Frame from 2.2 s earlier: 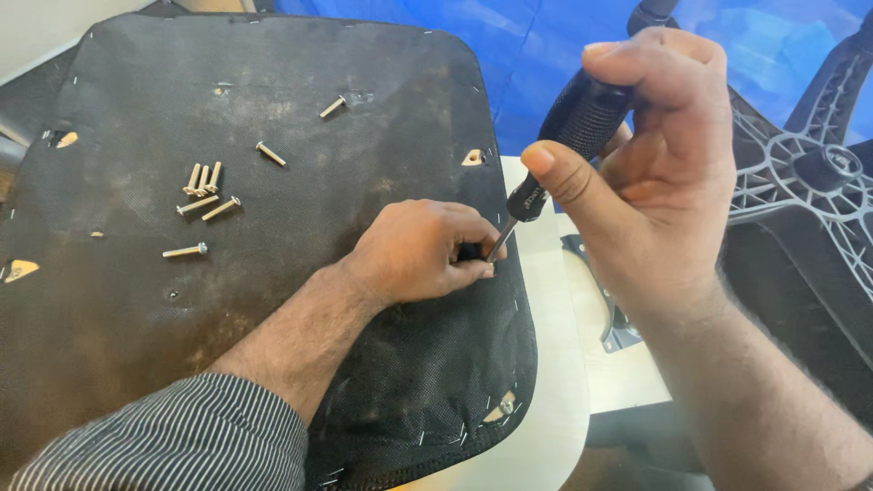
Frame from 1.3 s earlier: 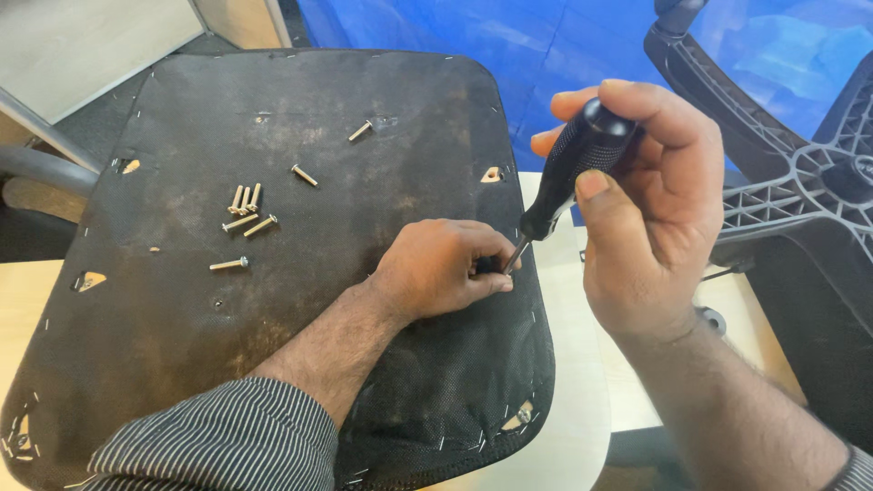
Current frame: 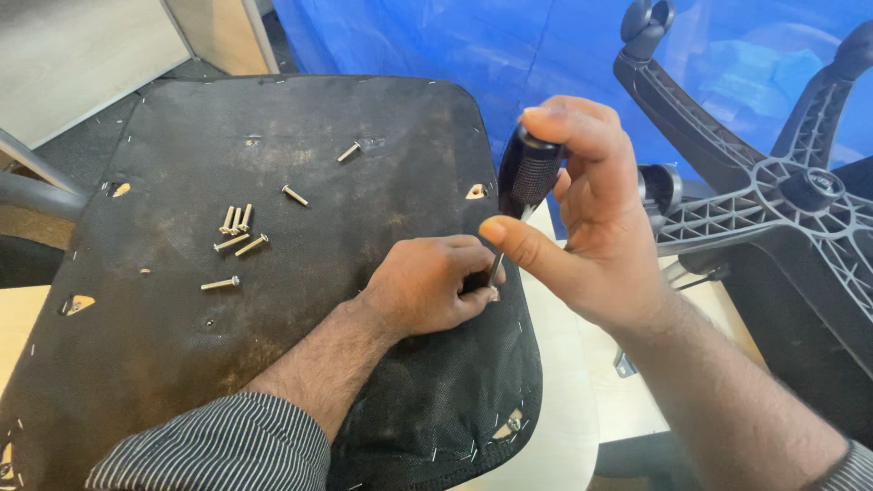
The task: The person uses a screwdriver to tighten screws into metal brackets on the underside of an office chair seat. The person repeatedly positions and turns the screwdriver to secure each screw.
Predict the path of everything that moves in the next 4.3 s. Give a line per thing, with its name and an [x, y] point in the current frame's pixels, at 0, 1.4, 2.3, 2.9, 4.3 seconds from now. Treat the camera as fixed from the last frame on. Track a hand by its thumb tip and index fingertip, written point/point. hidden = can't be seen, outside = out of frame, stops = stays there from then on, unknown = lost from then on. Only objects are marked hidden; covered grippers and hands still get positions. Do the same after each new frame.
black-handled screwdriver: [518, 194] [540, 189] [549, 188] [554, 185] [534, 189]
left hand: [492, 295]/[489, 280] [493, 297]/[486, 283] [493, 297]/[485, 283] [489, 298]/[487, 283] [497, 269]/[468, 285]
right hand: [500, 225]/[541, 122] [567, 175]/[574, 107] [520, 193]/[570, 120] [528, 200]/[585, 125] [522, 205]/[560, 139]

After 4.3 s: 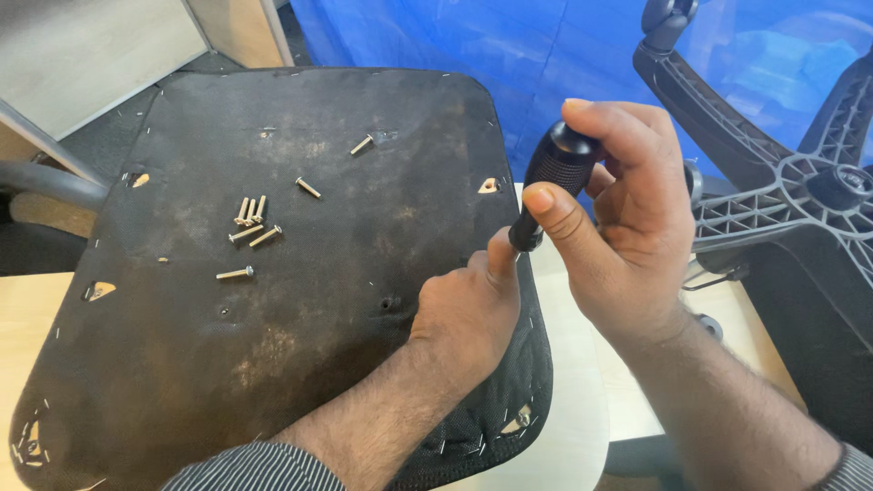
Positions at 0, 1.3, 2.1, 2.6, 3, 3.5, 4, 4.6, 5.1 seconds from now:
black-handled screwdriver: [548, 180] [592, 220] [571, 267] [502, 347] [456, 369] [445, 367] stops
left hand: [509, 262]/[480, 278] [501, 294]/[507, 289] [509, 285]/[508, 271] [531, 301]/[510, 264] [511, 293]/[506, 288] [511, 297]/[503, 276] [523, 292]/[494, 277] [513, 294]/[505, 281] [522, 298]/[486, 275]
right hand: [535, 196]/[576, 128] [607, 202]/[650, 138] [648, 235]/[682, 202] [560, 337]/[575, 310] [498, 382]/[511, 360] stops

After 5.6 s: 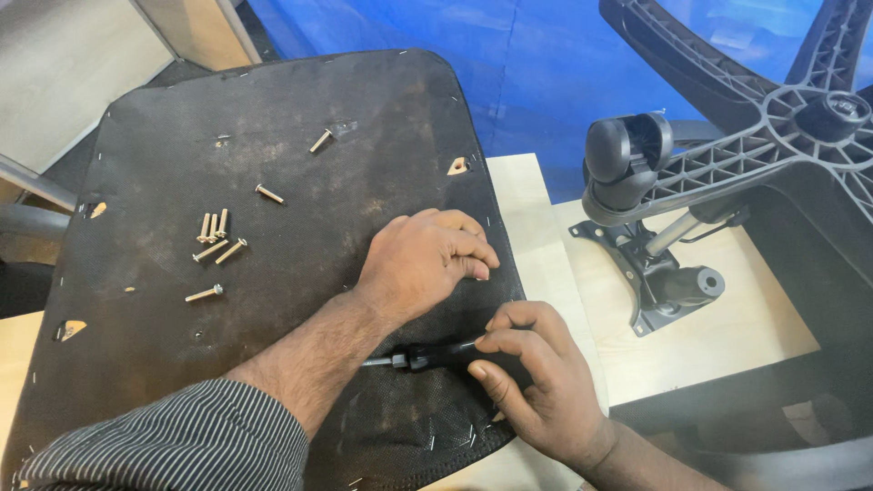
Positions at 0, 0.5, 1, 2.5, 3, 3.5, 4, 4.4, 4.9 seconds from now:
black-handled screwdriver: [423, 359] [422, 362] [414, 369] [416, 361] [414, 359] [409, 364] stops
left hand: [488, 268]/[491, 266] [497, 273]/[476, 263] [491, 287]/[475, 260] [467, 278]/[470, 269] [492, 264]/[463, 259] [478, 289]/[473, 267] [479, 282]/[463, 259] [488, 267]/[450, 262] [459, 275]/[465, 265]

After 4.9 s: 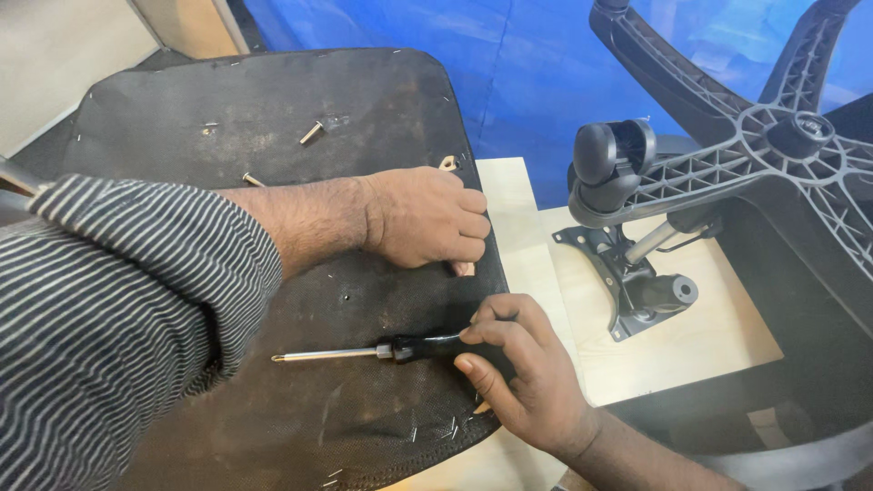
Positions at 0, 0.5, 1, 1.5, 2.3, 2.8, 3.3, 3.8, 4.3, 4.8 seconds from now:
black-handled screwdriver: [404, 349] [406, 346] [443, 298] [443, 298] [443, 298] [443, 298] [449, 296] [572, 98] [478, 105] [478, 116]
left hand: [454, 266]/[460, 256] [484, 257]/[454, 257] [475, 270]/[455, 247] [431, 269]/[426, 219] [428, 271]/[435, 252] [450, 270]/[445, 238] [468, 270]/[476, 257] [473, 265]/[476, 257] [474, 255]/[473, 251] [482, 258]/[470, 250]
right hand: [463, 365]/[473, 336] [464, 362]/[473, 334] [474, 328]/[473, 312] [448, 236]/[470, 226] [471, 261]/[478, 264] [469, 258]/[470, 251] [514, 328]/[508, 282] [717, 62]/[665, 24] [540, 83]/[554, 41] [554, 86]/[568, 50]

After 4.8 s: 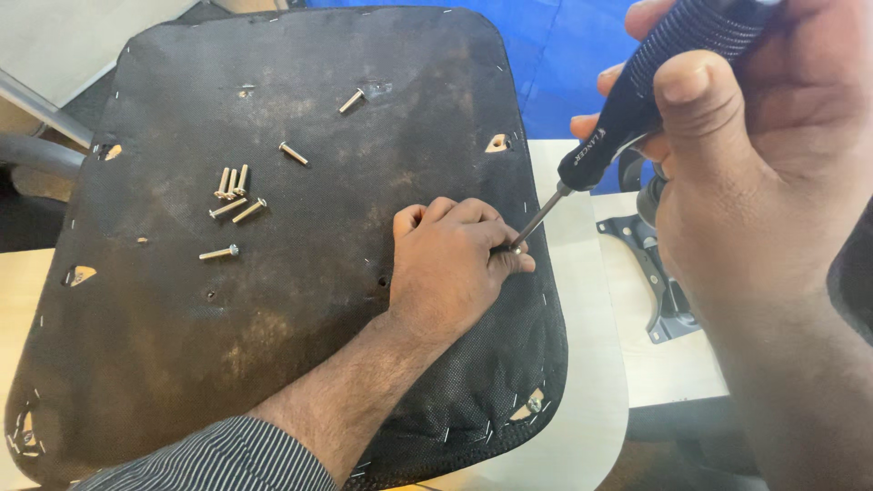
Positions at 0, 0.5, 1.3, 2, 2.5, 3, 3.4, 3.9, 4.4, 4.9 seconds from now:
black-handled screwdriver: [614, 131] [640, 93] [661, 139] [642, 127] [633, 136] [630, 133] [602, 110] [630, 124] [613, 129] [625, 132]
right hand: [685, 88]/[700, 39] [559, 124]/outside [632, 134]/outside [615, 130]/outside [617, 141]/outside [607, 139]/outside [561, 138]/outside [563, 155]/outside [582, 139]/outside [590, 114]/outside

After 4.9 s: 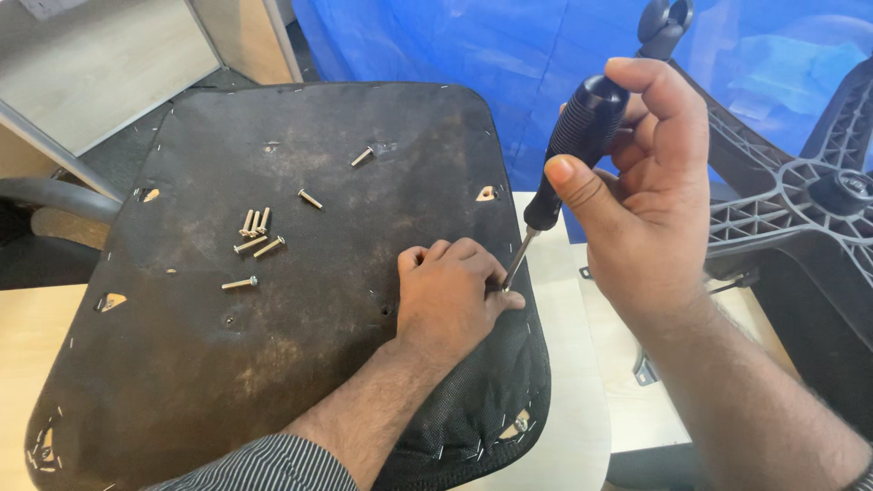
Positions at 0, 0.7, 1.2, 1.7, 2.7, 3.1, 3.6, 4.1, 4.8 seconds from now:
black-handled screwdriver: [555, 177] [546, 176] [563, 186] [554, 191] [573, 180] [569, 200] [563, 207] [568, 209] [574, 205]
left hand: [518, 306]/[496, 290] [503, 284]/[499, 271] [504, 295]/[511, 281] [512, 297]/[516, 280] [510, 299]/[494, 281] [502, 298]/[519, 279] [499, 287]/[505, 263] [489, 296]/[514, 248] [487, 283]/[512, 243]
right hand: [548, 164]/[620, 76] [525, 187]/[583, 97] [550, 196]/[631, 103] [569, 188]/[616, 93] [552, 182]/[639, 98] [577, 198]/[641, 112] [577, 199]/[643, 113] [591, 202]/[655, 122] [604, 192]/[678, 113]

